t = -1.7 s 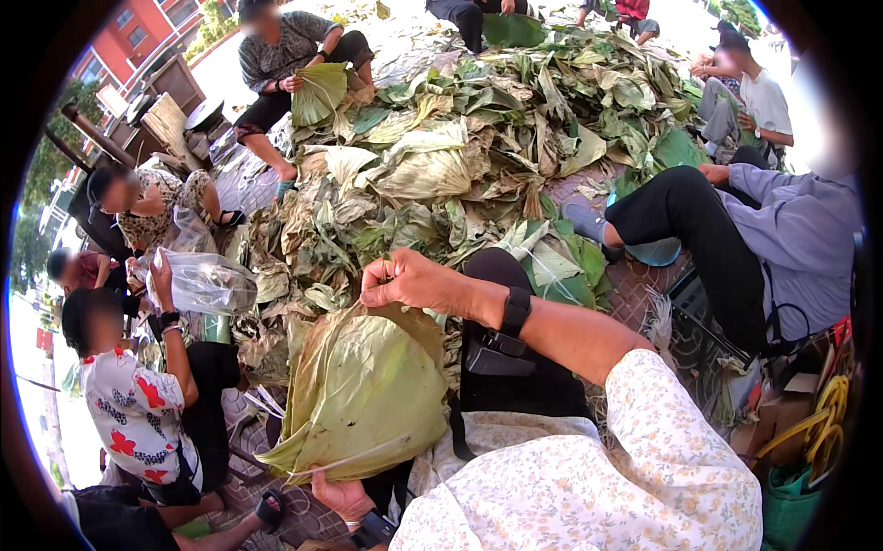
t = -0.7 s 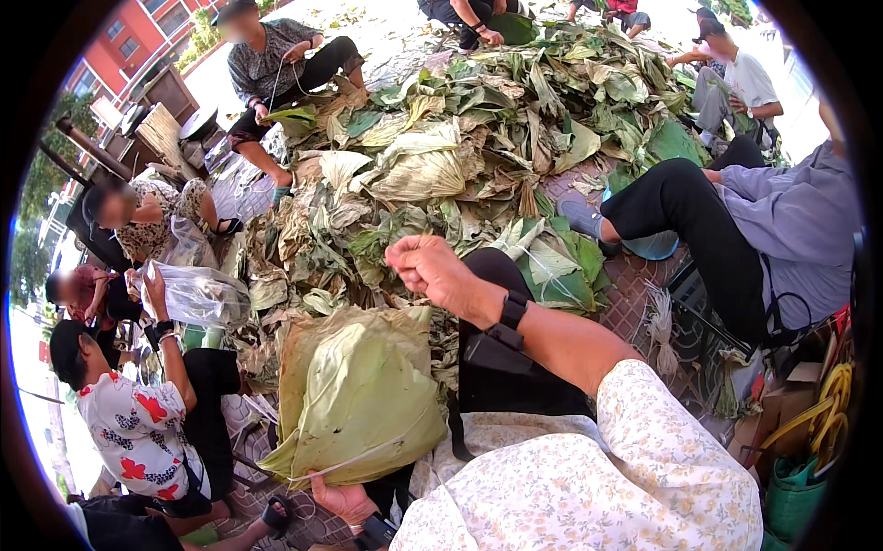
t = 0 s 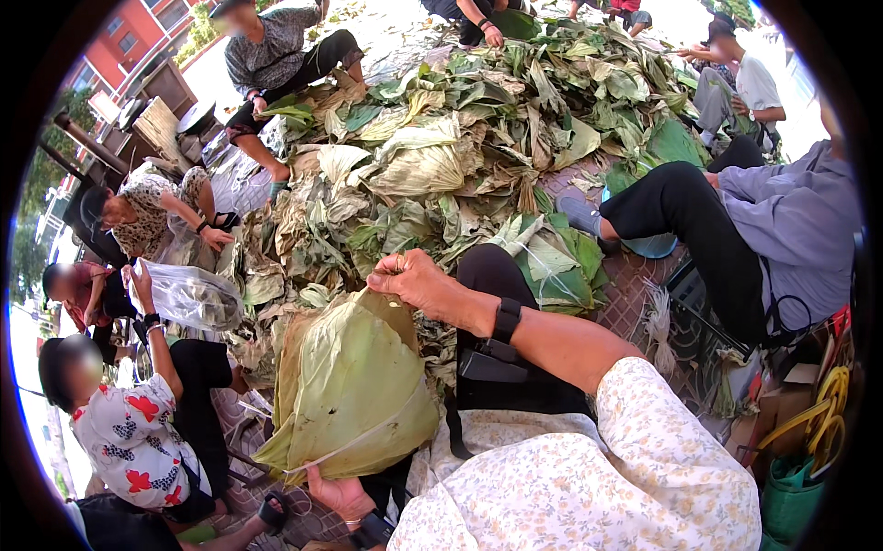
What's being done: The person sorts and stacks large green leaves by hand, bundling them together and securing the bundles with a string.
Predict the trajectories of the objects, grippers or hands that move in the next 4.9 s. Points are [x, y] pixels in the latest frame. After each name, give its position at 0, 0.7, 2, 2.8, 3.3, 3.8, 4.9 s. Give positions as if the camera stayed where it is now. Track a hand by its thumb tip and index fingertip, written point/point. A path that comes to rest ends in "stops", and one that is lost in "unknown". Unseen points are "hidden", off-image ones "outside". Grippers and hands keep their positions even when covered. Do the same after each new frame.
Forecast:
bundle of large green leaves: [350, 388] [342, 384] [292, 378] [294, 355] [301, 370] [301, 348] [264, 381]
white string: [356, 438] [355, 425] [295, 388] [333, 334] [355, 359] [337, 363] [286, 302]
left hand: [304, 465]/[301, 441] [294, 462]/[294, 439] [257, 433]/[258, 414] [329, 384]/[316, 358] [331, 398]/[295, 366] [272, 390]/[305, 359] [298, 421]/[281, 397]
right hand: [372, 270]/[378, 282] [378, 276]/[385, 283] [379, 342]/[374, 330] [373, 336]/[313, 318] [355, 352]/[332, 349] [342, 355]/[319, 354] [392, 252]/[387, 266]

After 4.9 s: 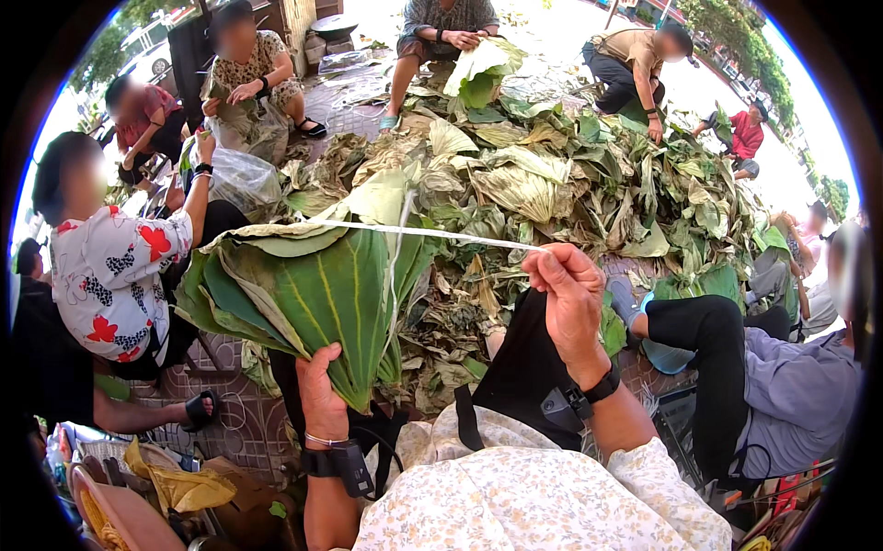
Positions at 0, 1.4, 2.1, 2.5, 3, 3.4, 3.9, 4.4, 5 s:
bundle of large green leaves: [320, 292] [307, 277] [352, 258] [403, 242] [361, 269] [391, 308] [359, 285] [365, 280] [377, 272]
white string: [421, 233] [653, 306] hidden hidden hidden hidden hidden hidden hidden
left hand: [336, 348]/[325, 316] [282, 353]/[287, 335] [311, 319]/[327, 315] [355, 363]/[338, 334] [337, 335]/[337, 320] [367, 348]/[372, 330] [373, 344]/[368, 311] [377, 354]/[372, 323] [384, 356]/[381, 333]
right hand: [550, 251]/[536, 258] [796, 282]/[792, 273] [634, 525]/[634, 527] [561, 455]/[562, 454] [581, 347]/[583, 338] [418, 381]/[409, 332] [433, 360]/[435, 317] [441, 338]/[437, 316] [442, 272]/[435, 204]

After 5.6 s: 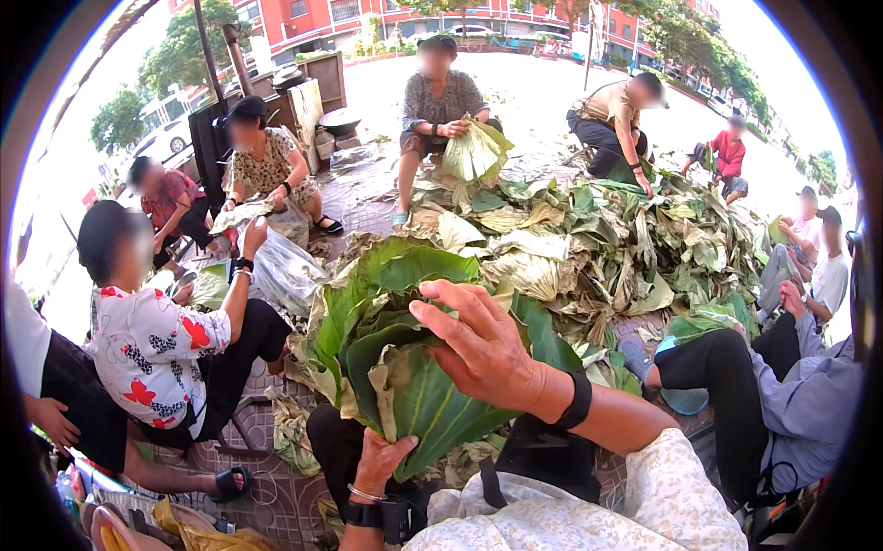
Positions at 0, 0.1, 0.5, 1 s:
bundle of large green leaves: [428, 361] [428, 361] [431, 372] [446, 385]
left hand: [412, 442]/[407, 413] [414, 442]/[409, 416] [414, 446]/[415, 429] [425, 458]/[426, 431]
right hand: [444, 346]/[417, 312] [447, 350]/[423, 325] [426, 377]/[430, 365] [415, 346]/[412, 334]

